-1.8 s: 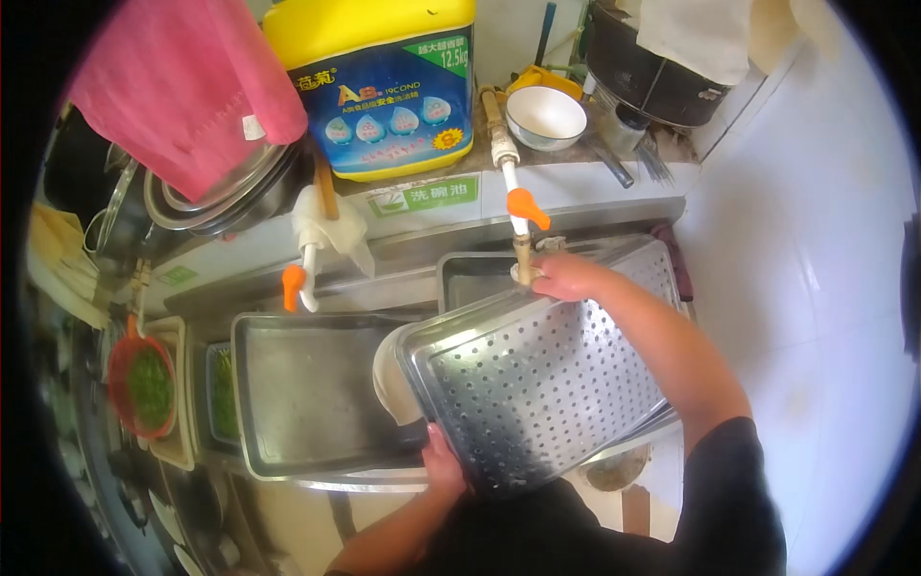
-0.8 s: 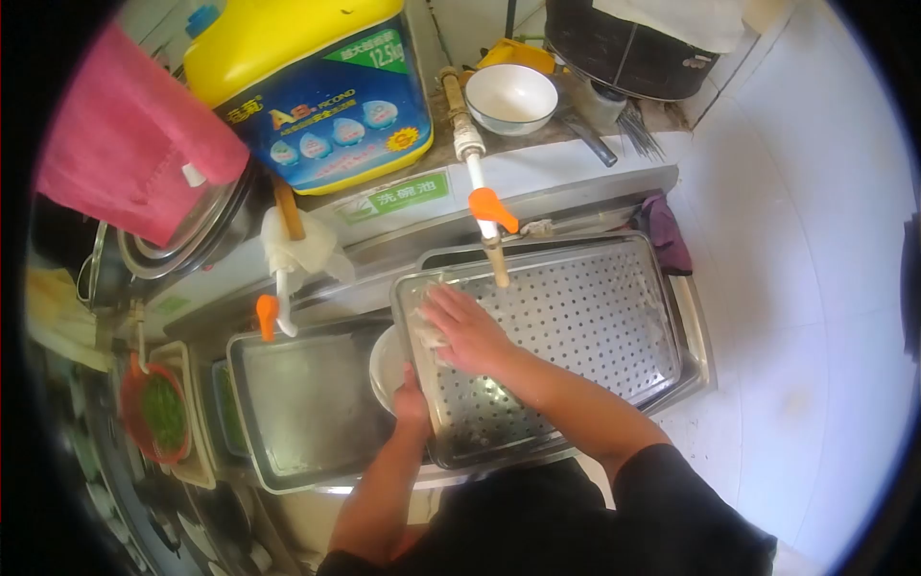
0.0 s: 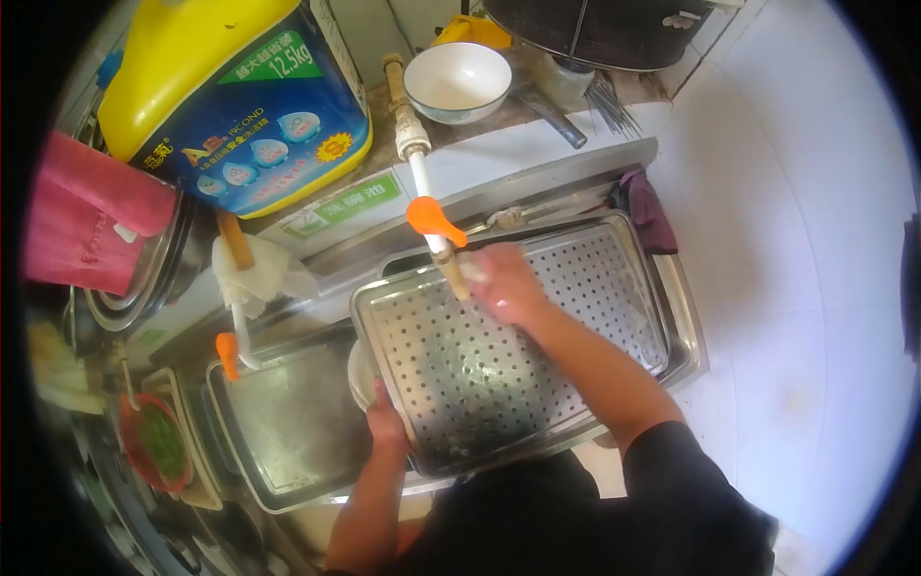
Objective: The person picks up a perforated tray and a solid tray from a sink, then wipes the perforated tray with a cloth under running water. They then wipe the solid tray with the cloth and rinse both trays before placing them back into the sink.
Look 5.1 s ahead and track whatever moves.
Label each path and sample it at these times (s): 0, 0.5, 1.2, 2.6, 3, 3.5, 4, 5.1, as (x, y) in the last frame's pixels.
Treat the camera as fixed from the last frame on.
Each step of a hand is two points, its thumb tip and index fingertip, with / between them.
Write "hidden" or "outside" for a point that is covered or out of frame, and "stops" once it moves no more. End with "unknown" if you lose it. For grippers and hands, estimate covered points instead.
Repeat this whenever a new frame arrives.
perforated steel tray: (515, 343) (512, 353) (510, 346) (509, 349) (511, 347) (507, 344) (502, 339) (473, 348)
small white dishcloth: (476, 269) (450, 275) (415, 403) (553, 353) (495, 332) (584, 280) (593, 232) (629, 352)
left hand: (374, 381)/(401, 388) (380, 384)/(409, 388) (374, 355)/(401, 355) (367, 359)/(391, 362) (366, 361)/(390, 363) (363, 362)/(387, 365) (361, 363)/(385, 369) (310, 387)/(335, 377)
right hand: (479, 286)/(476, 261) (441, 278)/(457, 272) (408, 469)/(398, 448) (552, 371)/(552, 346) (498, 359)/(498, 331) (565, 286)/(582, 262) (587, 235)/(596, 229) (636, 318)/(627, 322)

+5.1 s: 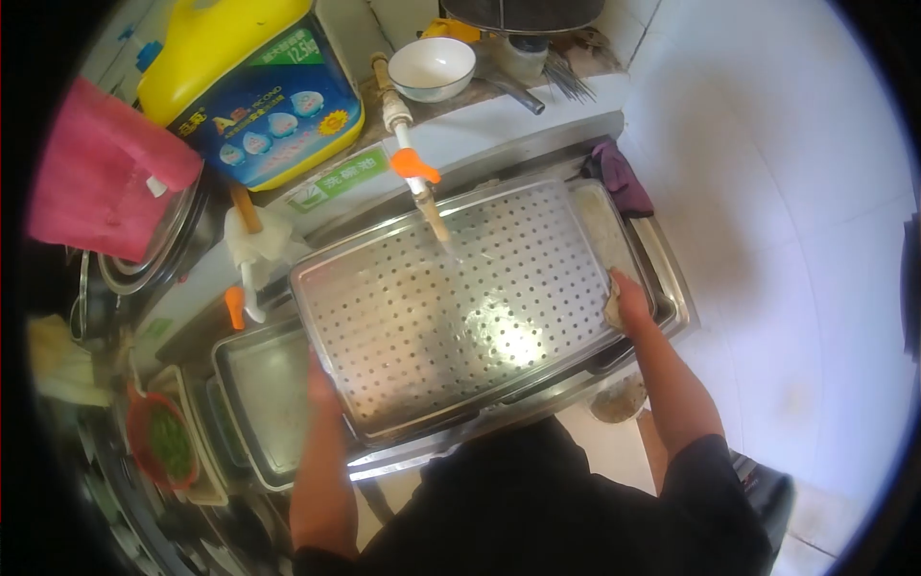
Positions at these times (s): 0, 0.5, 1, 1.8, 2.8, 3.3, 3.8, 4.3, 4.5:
perforated steel tray: (460, 302) (401, 346) (472, 291) (579, 246) (484, 327) (405, 410) (424, 308) (508, 315) (490, 328)
small white dishcloth: (613, 305) (561, 318) (648, 284) (745, 255) (686, 263) (641, 271) (723, 221) (688, 200) (652, 216)
left hand: (310, 347)/(334, 340) (272, 395)/(290, 385) (327, 346)/(339, 348) (430, 282)/(438, 282) (320, 358)/(330, 362) (249, 468)/(254, 456) (250, 417)/(242, 404) (385, 397)/(386, 380) (380, 410)/(381, 394)
right hand: (616, 271)/(608, 277) (555, 285)/(552, 302) (646, 250)/(637, 255) (744, 219)/(729, 221) (666, 243)/(653, 248) (618, 265)/(607, 276) (714, 186)/(695, 206) (700, 162)/(687, 178) (657, 184)/(652, 197)

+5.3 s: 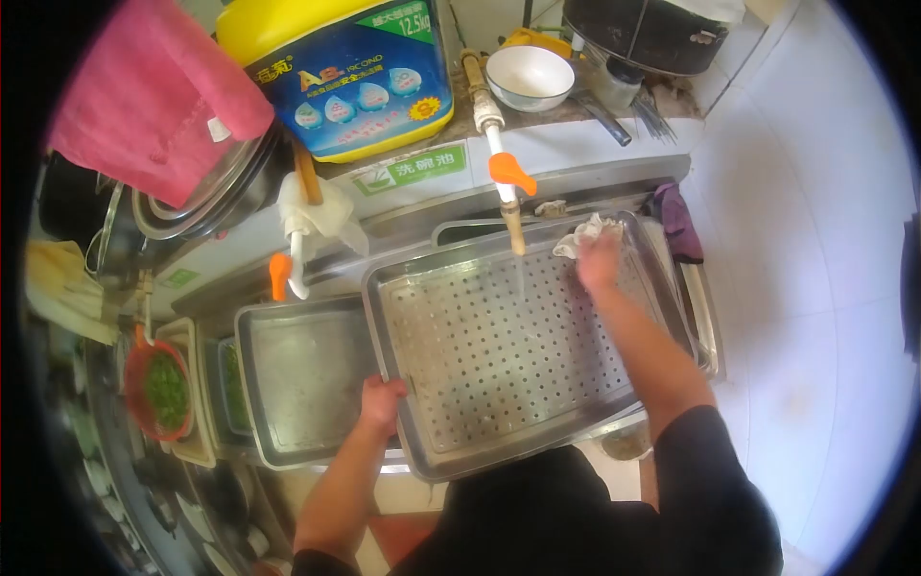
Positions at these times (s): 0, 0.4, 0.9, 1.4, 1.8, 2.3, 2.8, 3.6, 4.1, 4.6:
perforated steel tray: (521, 343) (517, 335) (525, 319) (510, 319) (511, 329) (516, 324) (509, 323) (519, 311) (505, 317) (511, 316)
small white dishcloth: (587, 236) (485, 264) (426, 251) (399, 363) (588, 272) (479, 265) (615, 270) (377, 262) (458, 413) (531, 324)
left hand: (402, 388)/(402, 375) (401, 383)/(399, 372) (414, 383)/(417, 373) (403, 383)/(409, 353) (398, 383)/(403, 349) (403, 382)/(408, 355) (399, 384)/(405, 357) (411, 385)/(413, 355) (400, 360)/(402, 331) (400, 362)/(403, 336)
right hand: (581, 240)/(604, 227) (490, 279)/(504, 256) (436, 238)/(431, 246) (407, 372)/(401, 362) (583, 280)/(587, 267) (484, 284)/(481, 253) (610, 279)/(612, 269) (367, 261)/(381, 264) (463, 433)/(456, 416) (493, 350)/(503, 318)

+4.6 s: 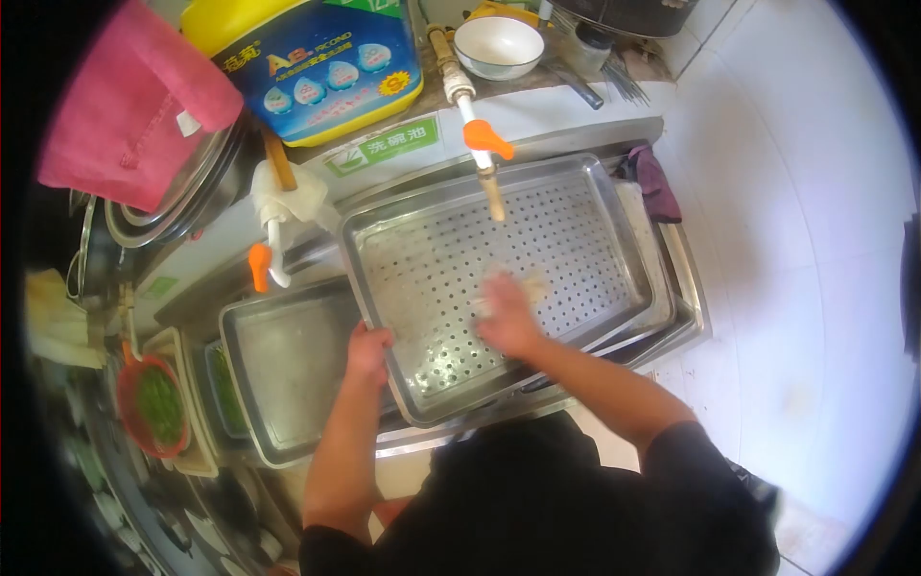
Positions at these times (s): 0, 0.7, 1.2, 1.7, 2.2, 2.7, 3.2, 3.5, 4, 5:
perforated steel tray: (495, 284) (490, 281) (494, 281) (501, 280) (504, 284) (534, 301) (658, 283) (668, 299) (662, 294) (662, 312)
small white dishcloth: (515, 291) (541, 198) (605, 230) (594, 317) (631, 310) (683, 272) (811, 274) (819, 288) (823, 332) (814, 344)
left hand: (388, 341)/(388, 314) (385, 346)/(383, 323) (378, 348)/(369, 324) (382, 349)/(376, 323) (373, 346)/(361, 325) (368, 353)/(366, 331) (482, 302)/(484, 293) (499, 288)/(501, 301) (496, 234)/(480, 252) (500, 231)/(480, 236)
right hand: (480, 320)/(486, 287) (550, 209)/(552, 188) (620, 243)/(611, 233) (599, 337)/(597, 325) (642, 321)/(628, 308) (673, 281)/(669, 270) (803, 274)/(801, 256) (811, 291)/(811, 275) (819, 335)/(817, 315) (807, 355)/(805, 334)

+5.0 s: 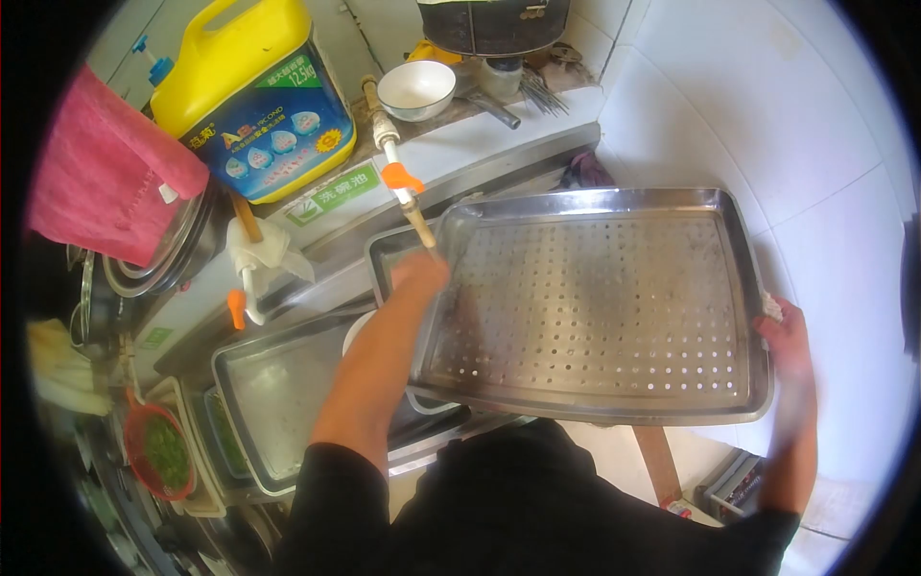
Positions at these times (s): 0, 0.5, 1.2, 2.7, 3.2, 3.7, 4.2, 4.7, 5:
perforated steel tray: (597, 307) (594, 310) (506, 355) (535, 279) (580, 310) (403, 435) hidden (196, 524) (244, 463)
small white dishcloth: (771, 308) (771, 314) (681, 324) (699, 251) (755, 255) (726, 279) (520, 347) (365, 369) (393, 358)
left hand: (441, 257)/(427, 264) (441, 258)/(428, 266) (361, 314)/(355, 314) (385, 293)/(383, 282) (413, 293)/(407, 291) (329, 371)/(332, 377) (211, 507)/(209, 494) (208, 548)/(200, 532) (211, 491)/(207, 476)
right hand: (764, 320)/(760, 300) (763, 327)/(758, 308) (673, 338)/(668, 325) (687, 264)/(692, 244) (750, 271)/(743, 260) (736, 291)/(726, 292) (508, 364)/(507, 340) (358, 379)/(363, 353) (380, 359)/(391, 328)

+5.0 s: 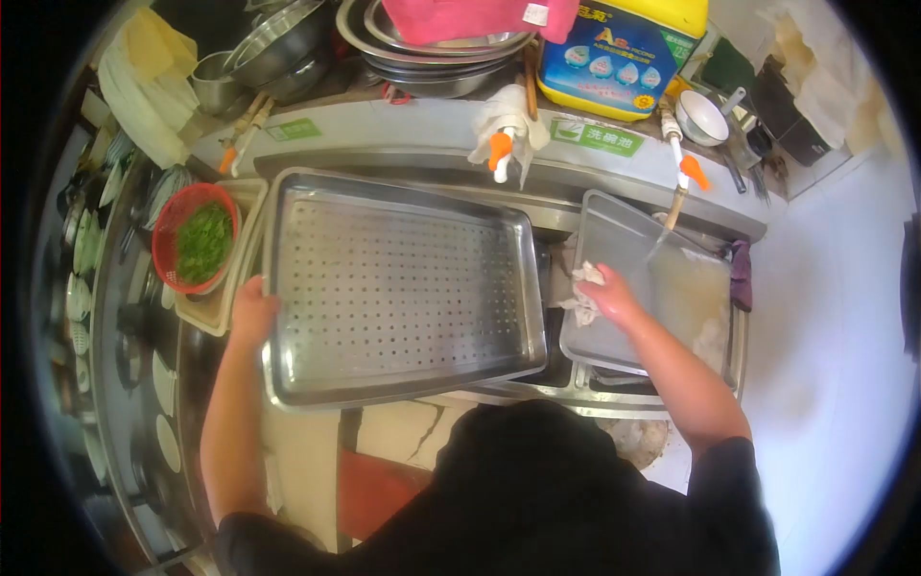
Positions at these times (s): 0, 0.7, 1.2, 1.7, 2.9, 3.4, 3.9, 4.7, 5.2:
perforated steel tray: (403, 292) (458, 288) (490, 260) stops
solid steel tray: (655, 292) (667, 298) (670, 294) (665, 298) (709, 323) (684, 292) (668, 281) stops
small white dishcloth: (583, 292) (634, 336) (727, 344) (719, 350) (750, 385) (745, 336) (688, 286) (655, 327) (684, 357)
left hand: (271, 302)/(279, 284) (336, 278)/(333, 270) (583, 282)/(569, 276) (561, 268)/(560, 259) (592, 216)/(588, 220) (570, 280)/(573, 265) stops
right hand: (579, 285)/(591, 268) (634, 349)/(637, 328) (729, 342)/(735, 336) (718, 346)/(716, 347) (749, 383)/(746, 379) (742, 343)/(747, 328) (679, 297)/(693, 285) (650, 341)/(653, 332) (685, 363)/(692, 352)

